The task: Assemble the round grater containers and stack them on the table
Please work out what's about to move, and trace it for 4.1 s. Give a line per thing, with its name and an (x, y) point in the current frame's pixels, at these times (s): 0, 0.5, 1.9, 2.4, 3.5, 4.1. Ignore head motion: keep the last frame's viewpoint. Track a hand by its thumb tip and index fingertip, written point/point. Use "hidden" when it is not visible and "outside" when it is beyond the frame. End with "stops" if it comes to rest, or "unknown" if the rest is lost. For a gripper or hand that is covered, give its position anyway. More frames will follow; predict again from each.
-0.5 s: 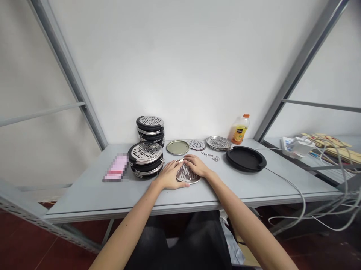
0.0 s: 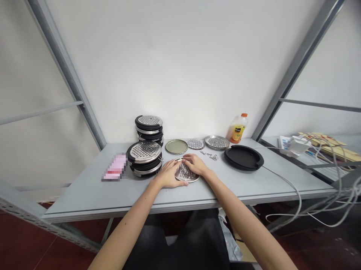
right hand: (184, 160)/(181, 160) (186, 159)/(182, 158) (184, 159)/(182, 159) (187, 159)/(183, 157) (179, 167)/(178, 162) (181, 166)/(177, 163)

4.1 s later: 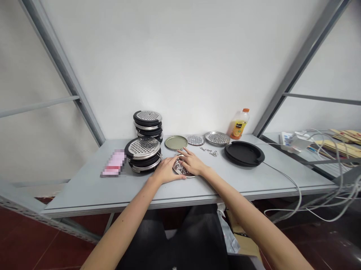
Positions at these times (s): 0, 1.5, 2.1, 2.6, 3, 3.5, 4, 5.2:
round perforated metal grater lid: (217, 138) (217, 138) (217, 138) (217, 138) (217, 138) (218, 137) (215, 137) (188, 147)
left hand: (186, 179)/(181, 156) (182, 174)/(181, 156) (184, 176)/(180, 154) (184, 178)/(181, 155) (184, 179)/(181, 158) (184, 179)/(181, 158) (184, 179)/(181, 158) (183, 170)/(168, 144)
right hand: (180, 162)/(177, 159) (193, 154)/(188, 152) (193, 153)/(189, 151) (198, 151)/(194, 147) (198, 152)/(195, 148) (216, 146)/(212, 143) (215, 139)/(214, 141) (200, 142)/(205, 145)

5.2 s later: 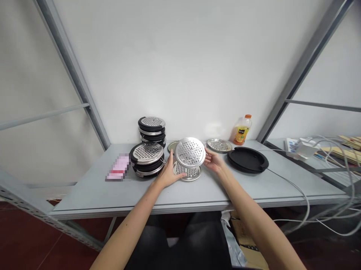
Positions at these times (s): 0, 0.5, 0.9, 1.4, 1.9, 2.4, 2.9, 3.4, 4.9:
round perforated metal grater lid: (190, 152) (187, 154) (186, 153) (187, 159) (187, 164) stops
left hand: (186, 176)/(171, 149) (182, 169)/(171, 149) (182, 167)/(169, 149) (184, 169)/(172, 154) (187, 180)/(173, 155) (186, 183)/(176, 155) (186, 180)/(176, 154) (186, 178)/(180, 158) (185, 177)/(180, 161)
right hand: (202, 148)/(207, 150) (200, 150)/(199, 148) (199, 152)/(197, 145) (198, 153)/(199, 162) (198, 155)/(198, 163) (199, 155)/(199, 163) (199, 155)/(197, 160) (198, 157)/(196, 159) (197, 158)/(196, 156)

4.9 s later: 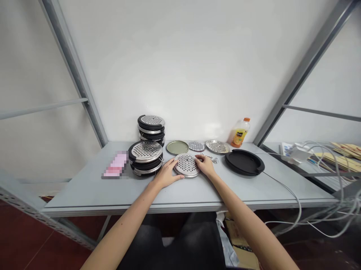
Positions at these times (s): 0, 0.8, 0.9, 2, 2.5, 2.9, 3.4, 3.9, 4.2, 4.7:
round perforated metal grater tray: hidden hidden hidden hidden hidden (191, 199) (193, 193) (196, 189) (192, 185) (191, 184)
round perforated metal grater lid: (187, 165) (186, 165) (186, 165) (186, 165) (188, 175) (190, 190) (192, 184) (195, 182) (191, 179) (190, 178)
left hand: (183, 177)/(179, 160) (185, 178)/(179, 163) (185, 177)/(179, 161) (182, 180)/(179, 164) (183, 198)/(185, 179) (187, 208)/(194, 204) (193, 203)/(197, 193) (181, 188)/(188, 179) (181, 185)/(186, 177) (180, 184)/(186, 173)
right hand: (196, 158)/(194, 157) (194, 160)/(193, 157) (193, 160)/(193, 156) (191, 161)/(189, 157) (190, 168)/(184, 165) (193, 183)/(188, 179) (202, 195)/(194, 182) (204, 191)/(198, 179) (202, 191)/(196, 178) (201, 187)/(194, 177)

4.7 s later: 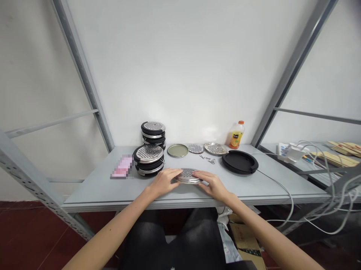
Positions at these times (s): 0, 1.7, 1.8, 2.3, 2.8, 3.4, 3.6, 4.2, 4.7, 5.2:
round perforated metal grater tray: (188, 181) (193, 158) (194, 159) (190, 164) (189, 165) (188, 167) (187, 167) (186, 169) stops
round perforated metal grater lid: (188, 175) (193, 155) (194, 156) (189, 161) (189, 162) (188, 163) (187, 163) (186, 165) stops
left hand: (179, 181)/(184, 172) (188, 171)/(182, 153) (187, 169)/(182, 154) (184, 167)/(184, 159) (186, 169)/(182, 159) (187, 170)/(180, 160) (187, 171)/(180, 160) (186, 174)/(181, 161) (187, 176)/(182, 165) (185, 176)/(180, 163)

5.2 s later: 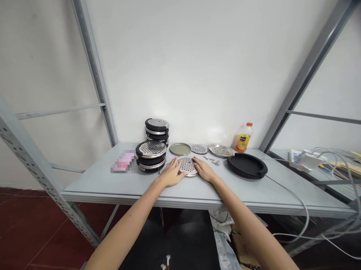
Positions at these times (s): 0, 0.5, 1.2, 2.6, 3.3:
left hand: (187, 174)/(182, 161) (188, 176)/(183, 162) (187, 175)/(183, 162) (183, 166)/(184, 160) (185, 172)/(182, 160)
right hand: (194, 164)/(191, 159) (195, 161)/(191, 159) (195, 161)/(192, 159) (196, 165)/(196, 160) (190, 172)/(191, 159)

